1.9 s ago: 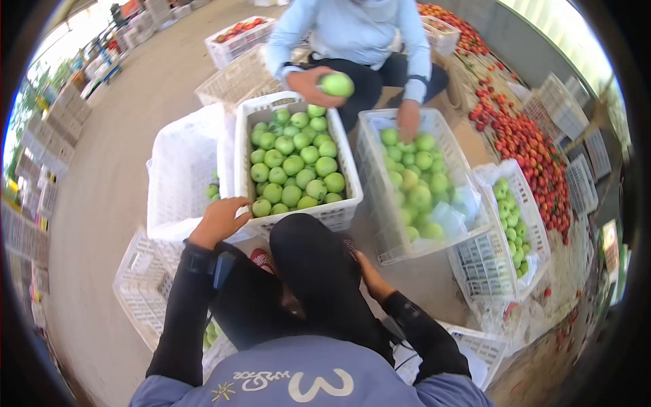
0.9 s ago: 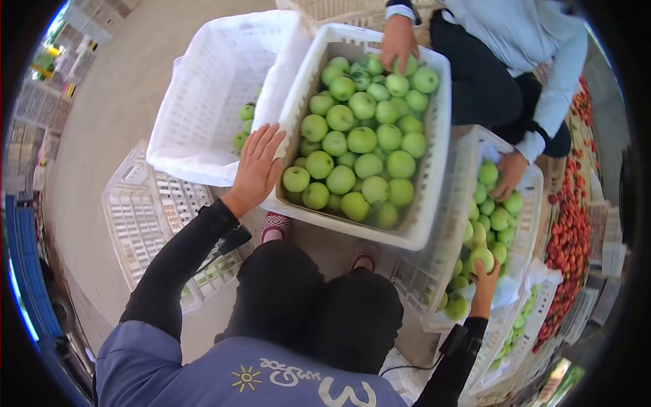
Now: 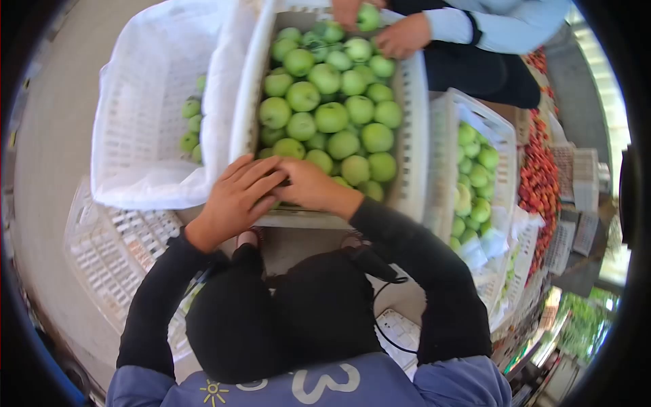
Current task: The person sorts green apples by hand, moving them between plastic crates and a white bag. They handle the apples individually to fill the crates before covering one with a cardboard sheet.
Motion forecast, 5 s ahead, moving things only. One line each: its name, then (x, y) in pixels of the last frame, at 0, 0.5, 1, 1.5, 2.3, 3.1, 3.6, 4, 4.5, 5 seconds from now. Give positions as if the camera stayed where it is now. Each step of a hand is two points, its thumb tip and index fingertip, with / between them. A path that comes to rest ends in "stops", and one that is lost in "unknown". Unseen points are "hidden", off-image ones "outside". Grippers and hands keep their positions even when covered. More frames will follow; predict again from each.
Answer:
green apple: (284, 194) (303, 192) (285, 196) hidden hidden hidden (283, 193) (283, 193) (283, 193) (312, 188)
green apple: hidden hidden (495, 205) (315, 193) (322, 194) (321, 174) (286, 124) (318, 79) (332, 48) (332, 48)
left hand: (269, 198)/(280, 176) (290, 211)/(299, 196) (292, 202)/(303, 181) (292, 197)/(299, 169) (308, 209)/(324, 173) (329, 194)/(327, 146) (276, 106)/(296, 100) (328, 78)/(319, 63) (303, 91)/(303, 69) (329, 194)/(345, 165)
right hand: (269, 197)/(263, 173) (482, 207)/(493, 200) (489, 210)/(501, 200) (329, 205)/(325, 169) (412, 208)/(412, 183) (329, 194)/(334, 149) (391, 187)/(398, 148) (489, 219)/(492, 208) (452, 209)/(465, 182) (489, 194)/(474, 177)

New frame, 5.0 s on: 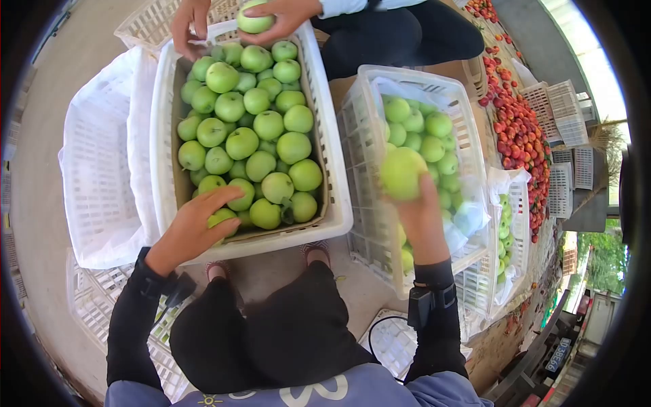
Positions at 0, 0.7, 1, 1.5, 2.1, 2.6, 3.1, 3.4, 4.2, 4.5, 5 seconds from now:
green apple: (222, 221) (213, 226) (209, 228) (204, 231) hidden hidden hidden hidden (199, 231) stops
yellowish green apple: (403, 173) (261, 174) (267, 185) (233, 224) (237, 214) (242, 224) (243, 223) (239, 223) hidden hidden hidden
green apple: hidden hidden hidden hidden hidden hidden (394, 177) (429, 170) (269, 223) stops
left hand: (232, 224)/(241, 192) (257, 187)/(266, 141) (252, 177)/(271, 155) (194, 214)/(196, 185) (237, 233)/(241, 199) (236, 237)/(251, 210) (238, 235)/(252, 208) (237, 233)/(245, 199) (263, 236)/(277, 207) (269, 235)/(275, 207) (275, 235)/(272, 207)
right hand: (423, 172)/(404, 157) (283, 193)/(289, 153) (270, 209)/(280, 157) (241, 235)/(239, 202) (239, 229)/(242, 187) (433, 218)/(433, 199) (388, 182)/(397, 167) (441, 172)/(424, 161) (283, 222)/(279, 201) (378, 158)/(378, 142) (398, 111)/(412, 88)

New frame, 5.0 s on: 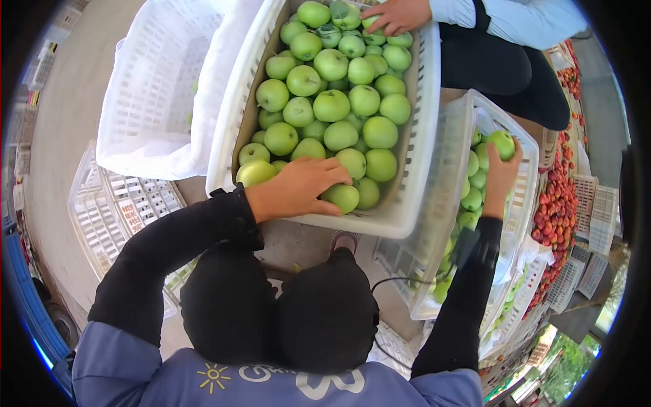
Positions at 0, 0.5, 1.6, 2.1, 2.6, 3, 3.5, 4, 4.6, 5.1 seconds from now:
green apple: (499, 146) (376, 200) (374, 201) (377, 196) (381, 192) stops
green apple: hidden hidden (506, 184) (257, 139) (263, 143) (253, 138) (256, 139) (259, 141) (259, 139) (258, 133)
green apple: hidden hidden hidden hidden hidden hidden hidden hidden (494, 183) (287, 144)
left hand: (337, 213)/(346, 184) (342, 219)/(356, 184) (340, 235)/(370, 194) (340, 235)/(361, 191) (261, 160)/(259, 128) (248, 151)/(242, 119) (257, 145)/(274, 113) (257, 159)/(272, 127) (256, 157)/(263, 125) (257, 152)/(260, 115)
right hand: (487, 148)/(506, 134) (380, 210)/(388, 183) (504, 183)/(509, 172) (253, 154)/(237, 131) (264, 100)/(253, 103) (263, 150)/(265, 123) (269, 143)/(277, 127) (464, 195)/(476, 180) (480, 183)/(501, 170) (289, 162)/(295, 127)

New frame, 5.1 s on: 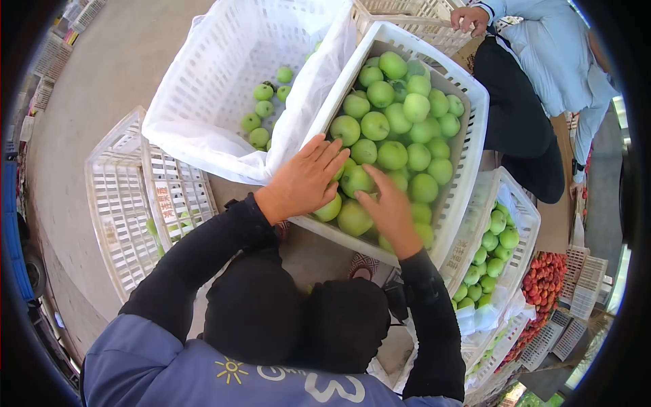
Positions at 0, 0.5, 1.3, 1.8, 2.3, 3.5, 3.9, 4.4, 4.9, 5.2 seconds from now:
green apple: hidden hidden hidden hidden (448, 199) (383, 199) stops
green apple: hidden hidden hidden hidden hidden hidden (490, 257) (416, 201) stops
left hand: (334, 182)/(347, 151) (340, 199)/(368, 176) (343, 209)/(370, 180) (346, 210)/(371, 180) (349, 217)/(373, 180) (369, 232)/(403, 204) (373, 233)/(401, 200) (369, 230)/(403, 203) (372, 230)/(402, 201) (367, 219)/(394, 187)
right hand: (356, 197)/(366, 168) (348, 190)/(367, 166) (435, 224)/(448, 200) (488, 214)/(504, 212) (457, 207)/(463, 189) (478, 271)/(492, 266) (486, 253)/(497, 251) (417, 216)/(429, 192) (461, 235)/(478, 214) (495, 271)/(505, 269)

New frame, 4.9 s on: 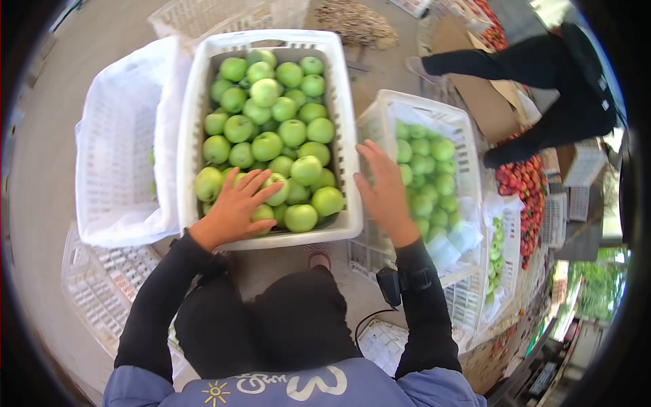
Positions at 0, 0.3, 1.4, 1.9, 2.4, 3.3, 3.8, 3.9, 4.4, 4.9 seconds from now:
green apple: (306, 170) (306, 170) (256, 162) stops
green apple: hidden (444, 185) hidden hidden hidden (307, 169) stops
pale green apple: (264, 92) (264, 92) (264, 92) (267, 94) (235, 157) (229, 154) (232, 151) (227, 158) stops
left hand: (270, 222)/(279, 182) (255, 216)/(262, 175) (231, 201)/(235, 173) (265, 111)/(276, 85) (229, 176)/(234, 143) (250, 197)/(241, 153) (249, 197)/(240, 151) (232, 190)/(224, 149) (182, 196)/(169, 165) (235, 205)/(224, 159)
right hand: (359, 179)/(364, 149) (447, 187)/(457, 180) (256, 163)/(264, 147) (245, 167)/(258, 149) (247, 173)/(253, 138) (249, 172)/(249, 141) (254, 170)/(256, 140) (277, 167)/(282, 137) (249, 185)/(247, 151) (231, 195)/(223, 172)

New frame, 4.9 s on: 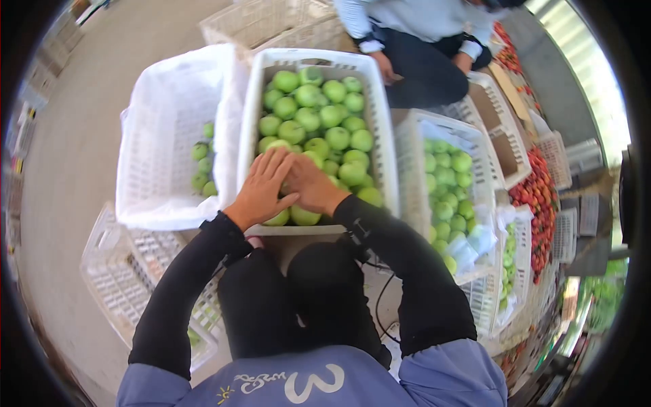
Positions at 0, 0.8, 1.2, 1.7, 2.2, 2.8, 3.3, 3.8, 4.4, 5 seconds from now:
green apple: hidden (458, 159) (455, 143) (348, 156) (251, 105) (270, 47) (252, 33) hidden hidden hidden
green apple: hidden hidden hidden hidden hidden hidden hidden hidden (465, 208) (422, 148)
left hand: (294, 194)/(289, 154) (299, 169)/(302, 149) (298, 168)/(300, 142) (342, 186)/(335, 116) (256, 104)/(247, 85) (273, 38)/(265, 45) (259, 35)/(240, 25) (261, 64)/(261, 52) (283, 147)/(289, 126) (281, 171)/(288, 144)
right hand: (286, 188)/(281, 167) (452, 162)/(467, 150) (468, 149)/(459, 134) (340, 193)/(367, 107) (359, 226)/(388, 170) (414, 238)/(431, 214) (410, 239)/(429, 215) (445, 227)/(452, 214) (461, 215)/(469, 199) (441, 147)/(418, 138)

